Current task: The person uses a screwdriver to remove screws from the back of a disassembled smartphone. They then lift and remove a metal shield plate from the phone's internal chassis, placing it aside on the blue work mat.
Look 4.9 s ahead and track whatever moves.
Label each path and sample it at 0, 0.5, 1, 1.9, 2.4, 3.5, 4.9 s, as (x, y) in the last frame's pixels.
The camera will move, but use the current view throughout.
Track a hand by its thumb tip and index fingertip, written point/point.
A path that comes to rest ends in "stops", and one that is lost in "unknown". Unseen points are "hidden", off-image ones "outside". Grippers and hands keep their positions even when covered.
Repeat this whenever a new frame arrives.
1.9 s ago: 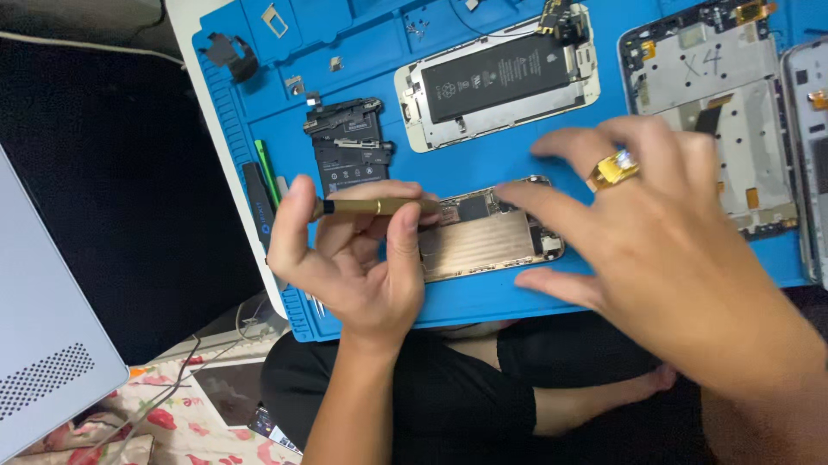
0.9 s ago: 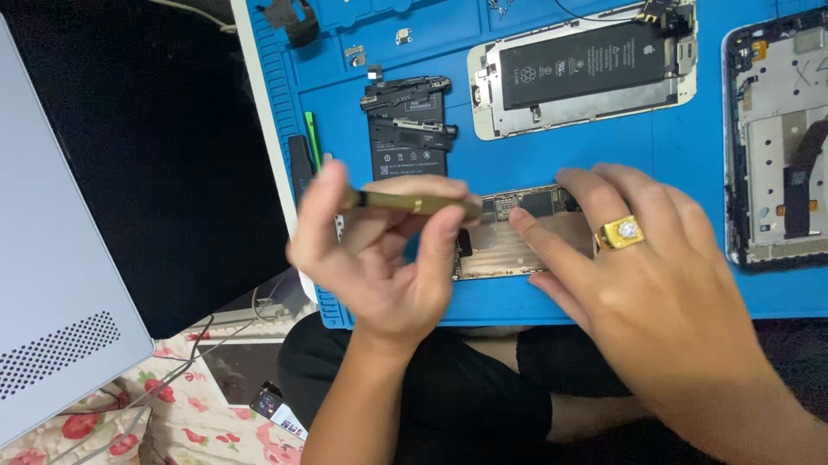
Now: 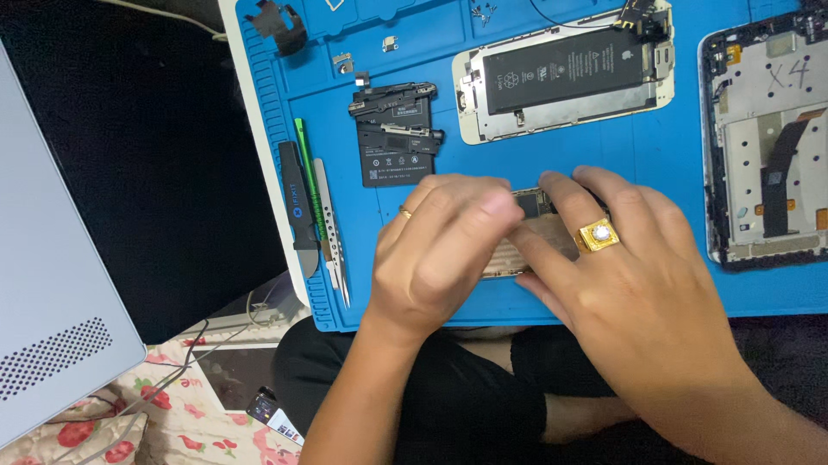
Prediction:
gold precision screwdriver: hidden hidden hidden hidden hidden (215, 193) (189, 160)
left hand: (502, 210)/(507, 206) (491, 213)/(524, 203) (497, 222)/(557, 214) (514, 225)/(537, 202) (494, 202)/(491, 176) (200, 191)/(117, 133) (198, 147)/(104, 105)
right hand: (531, 275)/(529, 229) (533, 276)/(521, 217) (530, 273)/(524, 220) (533, 276)/(519, 221) (530, 278)/(514, 220) (483, 280)/(455, 232) (480, 191)/(470, 165)

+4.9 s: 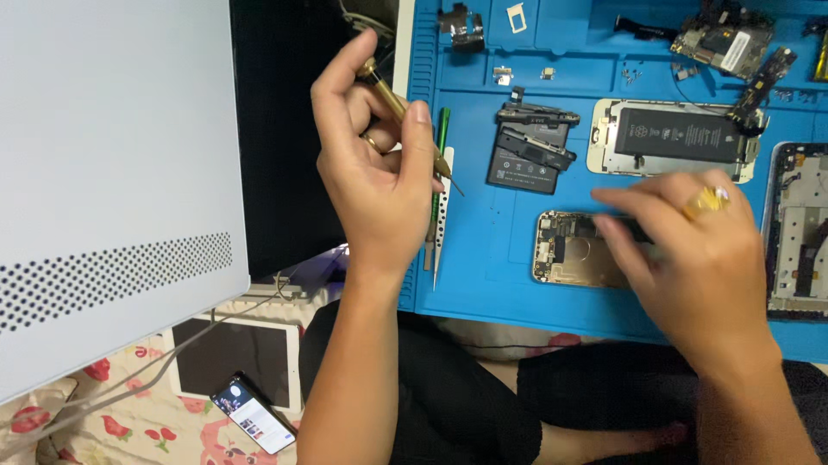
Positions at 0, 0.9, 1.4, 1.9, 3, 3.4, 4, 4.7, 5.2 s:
gold precision screwdriver: (404, 114) (400, 119) (408, 130) (430, 147) (501, 196) (471, 170) (462, 158) (466, 170) (467, 169)
small metal shield plate: hidden hidden hidden hidden hidden (645, 263) (641, 253) (542, 237) hidden
left hand: (415, 105)/(364, 44) (412, 106)/(364, 44) (413, 112)/(368, 57) (430, 128)/(419, 82) (552, 187)/(555, 186) (494, 154)/(506, 161) (486, 142)/(502, 145) (492, 146)/(512, 150) (493, 146)/(513, 150)
right hand: (599, 213)/(603, 190) (543, 75)/(542, 75) unknown

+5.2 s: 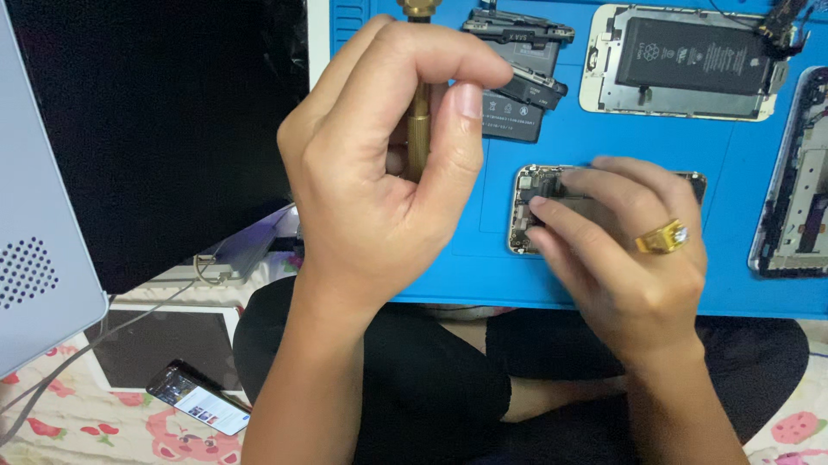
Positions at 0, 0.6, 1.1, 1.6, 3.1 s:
gold precision screwdriver: (419, 116) (427, 116) (420, 68) (453, 83) (554, 141)
left hand: (462, 74)/(494, 81) (471, 76)/(502, 82) (436, 67)/outside (477, 99)/(459, 7) (577, 145)/(521, 49)
right hand: (535, 221)/(537, 204) (528, 229)/(527, 206) (539, 225)/(537, 201) (510, 252)/(547, 192) (570, 210)/(585, 219)

